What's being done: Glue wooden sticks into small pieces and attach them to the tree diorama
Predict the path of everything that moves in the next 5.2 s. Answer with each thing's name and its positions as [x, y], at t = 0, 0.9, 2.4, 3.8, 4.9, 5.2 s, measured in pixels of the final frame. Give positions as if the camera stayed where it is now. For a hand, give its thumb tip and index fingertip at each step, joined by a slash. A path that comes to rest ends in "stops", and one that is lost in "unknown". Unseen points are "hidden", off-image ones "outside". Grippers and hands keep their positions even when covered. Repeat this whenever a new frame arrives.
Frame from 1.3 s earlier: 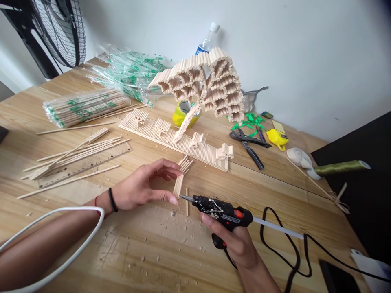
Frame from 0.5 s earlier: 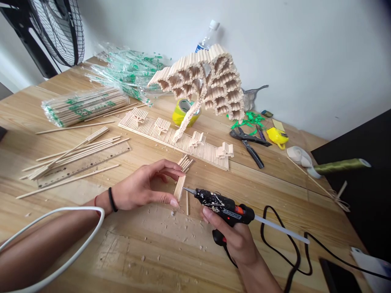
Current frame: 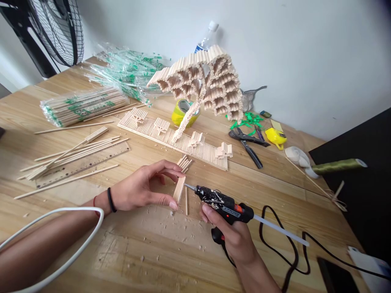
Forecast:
black hot glue gun: [222, 205] [224, 201] [218, 195] [225, 202] [217, 207] [214, 210]
small panel of glued wooden sticks: [179, 190] [179, 191] [185, 198] [188, 204] [183, 206] [183, 207]
short wooden stick: [186, 201] [186, 201] [193, 202] [195, 206] [189, 208] [189, 209]
left hand: [177, 208]/[183, 177] [177, 208]/[184, 177] [184, 208]/[202, 186] [189, 232]/[191, 189] [186, 228]/[188, 194] [186, 226]/[188, 197]
right hand: [204, 205]/[208, 219] [207, 199]/[207, 215] [204, 194]/[195, 196] [193, 217]/[193, 187] [185, 224]/[193, 195] [184, 224]/[194, 199]

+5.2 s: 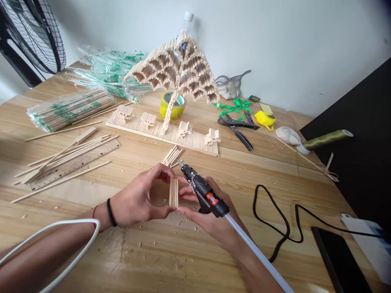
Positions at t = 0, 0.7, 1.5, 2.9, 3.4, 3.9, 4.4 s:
black hot glue gun: [203, 192] [204, 190] [210, 186] [211, 187] [210, 188] [211, 185] [212, 178]
small panel of glued wooden sticks: [173, 193] [175, 190] [177, 188] [179, 187] [178, 188] [175, 185] [160, 160]
left hand: [176, 209]/[176, 182] [176, 206]/[178, 178] [174, 205]/[180, 177] [177, 206]/[181, 175] [175, 205]/[179, 176] [172, 200]/[175, 170] [159, 169]/[161, 151]
right hand: [176, 208]/[185, 185] [177, 204]/[187, 186] [178, 205]/[186, 181] [178, 206]/[187, 177] [177, 206]/[188, 184] [184, 194]/[189, 176] [193, 182]/[197, 180]

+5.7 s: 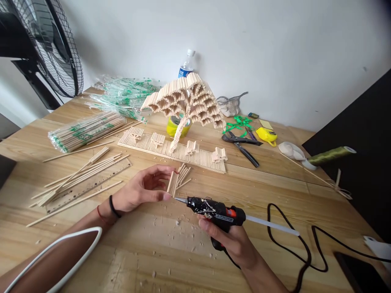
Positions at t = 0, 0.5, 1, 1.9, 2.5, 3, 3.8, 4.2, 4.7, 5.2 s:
black hot glue gun: [216, 213] [220, 213] [220, 213] [220, 212] [221, 210] [222, 209] [223, 205] [224, 204] [227, 197] [197, 183]
small panel of glued wooden sticks: [172, 184] [174, 185] [174, 186] [175, 187] [175, 189] [176, 190] [177, 192] [177, 193] [175, 188] [166, 179]
left hand: [169, 199]/[174, 173] [170, 201]/[177, 172] [170, 202]/[177, 172] [170, 203]/[179, 174] [171, 205]/[180, 175] [170, 207]/[180, 176] [170, 210]/[181, 177] [171, 210]/[182, 178] [171, 206]/[180, 175] [164, 185]/[171, 169]
right hand: [201, 219]/[202, 224] [204, 217]/[203, 225] [203, 219]/[203, 225] [202, 215]/[207, 225] [202, 212]/[214, 227] [203, 210]/[209, 224] [205, 206]/[210, 221] [205, 206]/[207, 215] [210, 197]/[208, 207] [176, 192]/[193, 189]

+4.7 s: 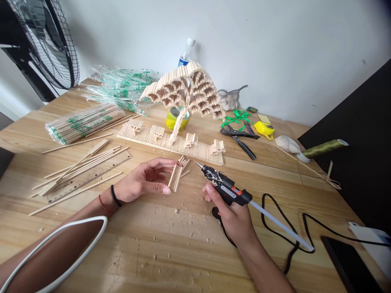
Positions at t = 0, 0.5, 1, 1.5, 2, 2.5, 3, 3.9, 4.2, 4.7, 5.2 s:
black hot glue gun: [225, 186] [196, 174] [204, 174] [209, 189] stops
small panel of glued wooden sticks: [175, 177] [165, 169] [165, 172] [174, 181] [175, 183] stops
short wooden stick: [185, 174] [185, 174] [186, 176] [182, 187] [182, 186] [182, 186] [182, 185] stops
left hand: [171, 194]/[179, 165] [164, 174]/[171, 160] [164, 182]/[172, 161] [172, 197]/[181, 170] [173, 200]/[184, 172] [173, 202]/[185, 172] [174, 204]/[184, 173] [173, 201]/[183, 173] stops
right hand: [208, 186]/[206, 196] [175, 183]/[192, 179] [176, 182]/[190, 174] [176, 193]/[186, 175] [176, 195]/[192, 190] [175, 193]/[190, 178] stops

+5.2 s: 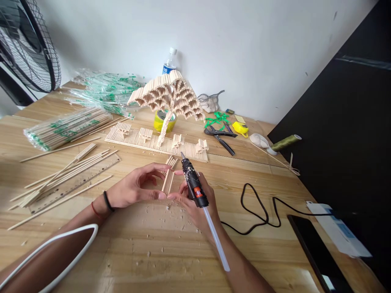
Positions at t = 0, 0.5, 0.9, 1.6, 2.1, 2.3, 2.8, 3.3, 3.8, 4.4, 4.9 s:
black hot glue gun: [194, 183] [196, 178] [196, 169] [206, 177] [207, 188] [206, 189] [203, 192] [203, 194] [202, 194] [201, 192] [201, 190]
small panel of glued wooden sticks: [167, 181] [164, 176] [157, 170] [161, 172] [162, 173] [162, 174] [163, 176] stops
left hand: [165, 197]/[172, 171] [163, 185]/[168, 168] [154, 171]/[164, 164] [159, 182]/[165, 167] [159, 186]/[163, 163] [160, 186]/[164, 165] [161, 188]/[166, 166] [162, 190]/[166, 167] [162, 190]/[167, 167] [162, 193]/[168, 167] [162, 194]/[169, 168]
right hand: [167, 193]/[178, 175] [179, 180]/[183, 176] [179, 176]/[185, 168] [192, 178]/[193, 189] [192, 191]/[195, 203] [192, 193]/[193, 202] [188, 197]/[192, 207] [188, 197]/[197, 209] [186, 197]/[198, 209] [186, 195]/[199, 209] [186, 192]/[199, 206]

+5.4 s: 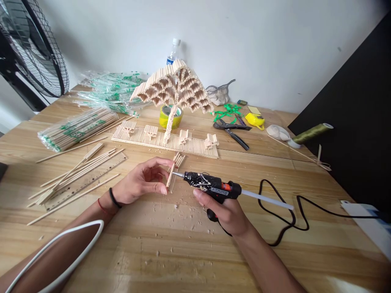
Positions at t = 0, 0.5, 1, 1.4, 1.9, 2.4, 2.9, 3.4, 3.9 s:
black hot glue gun: [211, 186] [212, 184] [213, 182] [214, 182] [216, 177] [202, 168] [189, 159] [206, 169] [207, 181]
small panel of glued wooden sticks: [170, 177] [171, 178] [172, 178] [172, 178] [172, 177] [164, 170] [164, 172] [167, 175] [172, 179]
short wooden stick: hidden hidden hidden hidden hidden [175, 165] [174, 166] [173, 175] [176, 179]
left hand: [169, 193]/[176, 165] [169, 193]/[176, 165] [170, 195]/[177, 166] [169, 197]/[177, 166] [169, 194]/[175, 167] [162, 182]/[168, 164] [162, 186]/[169, 164] [166, 191]/[172, 165] [170, 195]/[176, 167]
right hand: [194, 188]/[204, 202] [195, 187]/[203, 201] [196, 184]/[206, 199] [197, 183]/[207, 200] [200, 178]/[208, 194] [186, 174]/[192, 168] [173, 168]/[184, 162] [176, 180]/[181, 163] [172, 189]/[181, 173]

